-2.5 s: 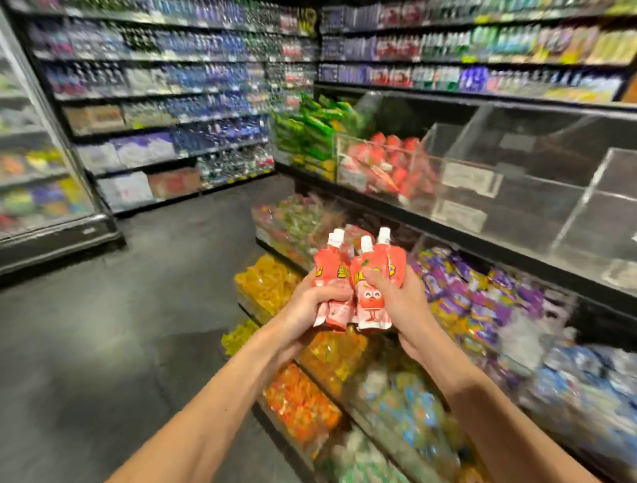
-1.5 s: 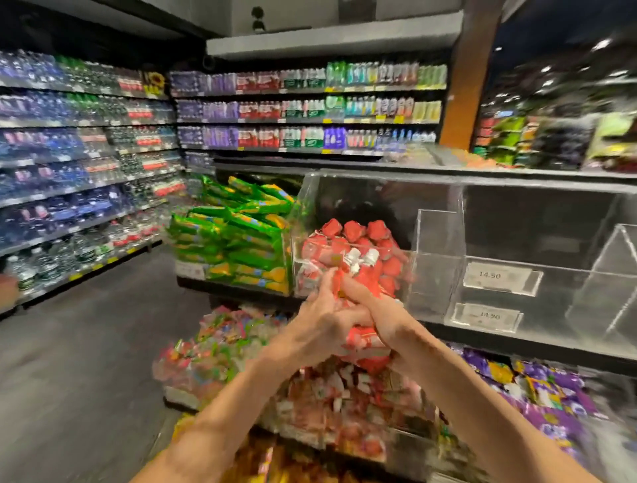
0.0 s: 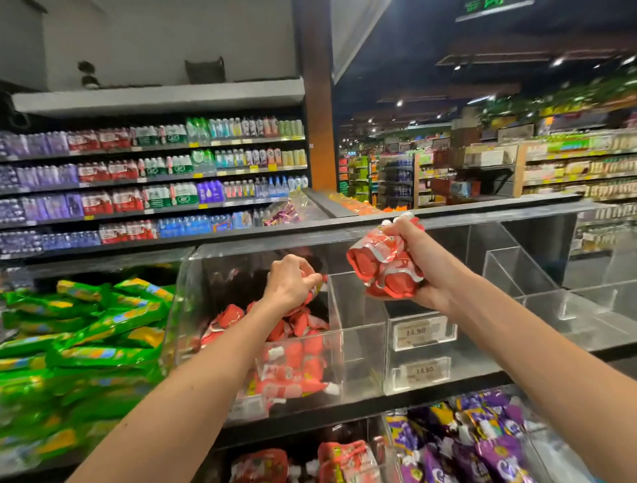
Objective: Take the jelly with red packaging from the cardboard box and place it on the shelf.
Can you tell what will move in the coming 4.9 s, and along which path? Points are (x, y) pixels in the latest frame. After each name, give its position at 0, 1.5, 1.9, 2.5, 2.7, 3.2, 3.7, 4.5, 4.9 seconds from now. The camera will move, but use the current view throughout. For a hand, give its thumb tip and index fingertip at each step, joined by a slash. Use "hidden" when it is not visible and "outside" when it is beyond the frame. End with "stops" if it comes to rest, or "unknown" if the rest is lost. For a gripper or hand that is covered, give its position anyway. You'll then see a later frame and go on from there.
bunch of red jelly pouches: (384, 263) (368, 264) (369, 258) (354, 267) (337, 269) (307, 268) (309, 295) hidden hidden
red jelly pouch: (307, 280) (306, 278) (316, 290) (288, 304) hidden hidden hidden hidden hidden
red jelly pouch: hidden (348, 261) (351, 258) (337, 266) (318, 270) (274, 258) (243, 281) (230, 292) (231, 305)
left hand: (320, 276)/(315, 281) (308, 281)/(318, 267) (326, 294)/(326, 284) (304, 265)/(316, 258) (329, 289)/(336, 248) (280, 278)/(281, 242) (246, 300)/(252, 263) (233, 302)/(238, 280) (223, 305)/(229, 280)
right hand: (377, 229)/(368, 241) (346, 238)/(353, 250) (349, 232)/(357, 243) (337, 243)/(342, 255) (320, 229)/(315, 254) (301, 276)/(295, 268) (315, 281)/(306, 291) (234, 290)/(240, 289) (234, 300)/(244, 311)

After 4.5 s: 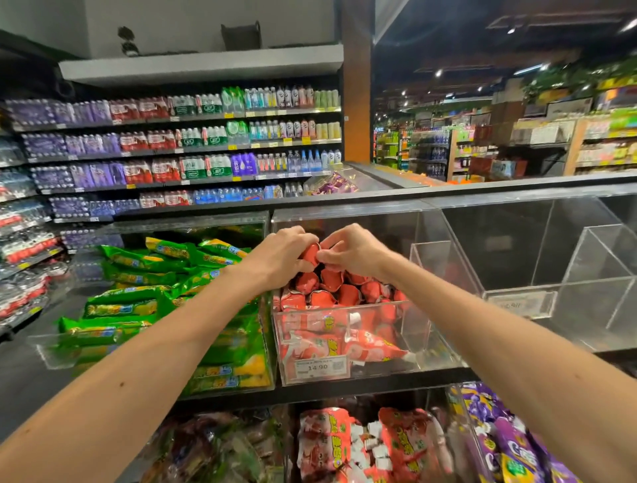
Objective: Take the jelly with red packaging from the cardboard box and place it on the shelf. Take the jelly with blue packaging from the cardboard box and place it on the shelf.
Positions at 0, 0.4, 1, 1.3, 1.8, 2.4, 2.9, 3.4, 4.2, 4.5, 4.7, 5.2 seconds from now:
red jelly pouch: (310, 256) (306, 270) hidden hidden hidden hidden hidden hidden hidden hidden hidden hidden
left hand: (314, 266)/(317, 245) (299, 270)/(303, 245) (361, 305)/(351, 265) outside/(609, 447) unknown
right hand: (316, 254)/(319, 254) (308, 265)/(318, 276) (373, 311)/(377, 279) outside unknown

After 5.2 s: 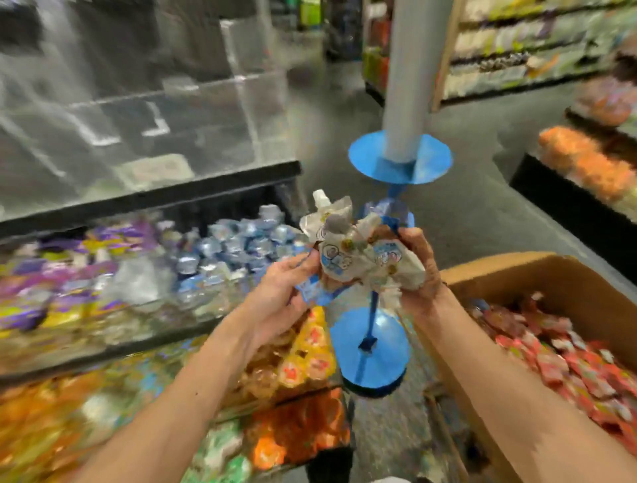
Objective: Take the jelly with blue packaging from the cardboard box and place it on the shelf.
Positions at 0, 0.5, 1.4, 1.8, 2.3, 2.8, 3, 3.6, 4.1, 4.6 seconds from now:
bunch of blue and white jelly pouches: (392, 254) (363, 235) (323, 209) (354, 208) (348, 199) (333, 191) (333, 194) (291, 198) (302, 214) (299, 215)
blue and white jelly pouch: (333, 261) (207, 288) (233, 233) (245, 219) (273, 205) (282, 213) hidden hidden hidden hidden
blue and white jelly pouch: hidden hidden (287, 219) (314, 211) (311, 197) (297, 193) (297, 197) (270, 214) (267, 253) (282, 265)
left hand: (332, 260)/(343, 267) (198, 290)/(227, 297) (230, 250)/(238, 245) (249, 231)/(247, 206) (277, 217)/(274, 198) (292, 217)/(283, 211) (293, 221)/(284, 214) (270, 223)/(269, 221) (258, 249)/(266, 239) (280, 259)/(290, 255)

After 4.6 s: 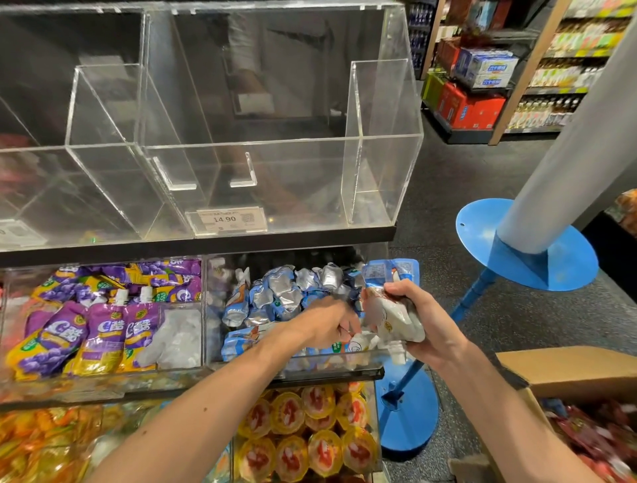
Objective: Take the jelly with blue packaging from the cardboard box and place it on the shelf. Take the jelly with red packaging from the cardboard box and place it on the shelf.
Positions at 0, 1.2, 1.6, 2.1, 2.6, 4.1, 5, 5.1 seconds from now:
bunch of blue and white jelly pouches: (392, 304) (406, 277) (388, 302) (325, 304) (327, 327) hidden hidden hidden
left hand: (343, 329)/(355, 326) (331, 322)/(313, 305) (338, 326)/(326, 310) (334, 319)/(349, 279) (334, 327)/(315, 317) outside/(635, 480) outside outside/(578, 481)
right hand: (383, 289)/(368, 300) (375, 262)/(374, 272) (359, 294)/(364, 304) (319, 323)/(320, 303) (341, 330)/(338, 313) outside (604, 481)/outside outside

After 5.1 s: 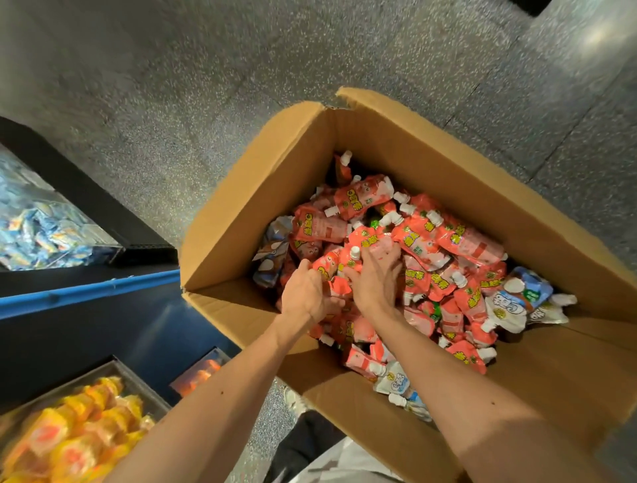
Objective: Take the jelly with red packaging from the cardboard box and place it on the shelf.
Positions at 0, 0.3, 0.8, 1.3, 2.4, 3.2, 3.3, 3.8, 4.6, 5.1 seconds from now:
bunch of red jelly pouches: (366, 245) (368, 252) (322, 305) hidden hidden hidden hidden hidden hidden hidden
red jelly pouch: (331, 271) (322, 284) (231, 362) hidden hidden hidden hidden hidden hidden hidden
left hand: (345, 300)/(319, 291) (337, 294)/(303, 291) (226, 380)/(196, 396) unknown
right hand: (348, 268)/(361, 248) (360, 271)/(375, 256) (301, 326)/(344, 288) unknown

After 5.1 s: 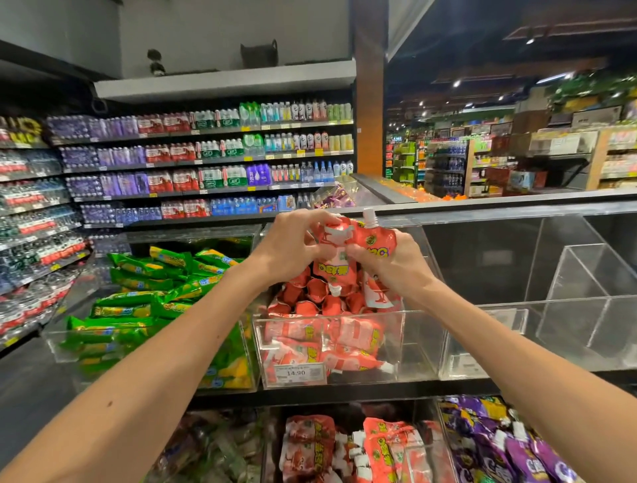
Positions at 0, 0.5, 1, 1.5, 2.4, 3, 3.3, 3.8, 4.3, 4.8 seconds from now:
bunch of red jelly pouches: (374, 261) (382, 252) (374, 262) (374, 270) (374, 275) (351, 259) (346, 266) hidden hidden hidden
red jelly pouch: (335, 254) (322, 266) (292, 274) (277, 271) stops
red jelly pouch: hidden (366, 227) (354, 235) (338, 269) (313, 256) (336, 267) (328, 269) (330, 267) (309, 267) hidden
left hand: (335, 250)/(338, 220) (317, 268)/(319, 260) (306, 282)/(299, 275) (339, 290)/(349, 237) (327, 260)/(316, 243) (338, 279)/(337, 256) (328, 274)/(333, 250) (334, 270)/(332, 244) (322, 273)/(320, 257) outside
right hand: (348, 246)/(355, 255) (360, 237)/(371, 256) (352, 247)/(364, 266) (347, 247)/(336, 259) (362, 283)/(352, 275) (348, 266)/(347, 260) (349, 280)/(354, 256) (352, 276)/(354, 237) (340, 275)/(341, 255) outside

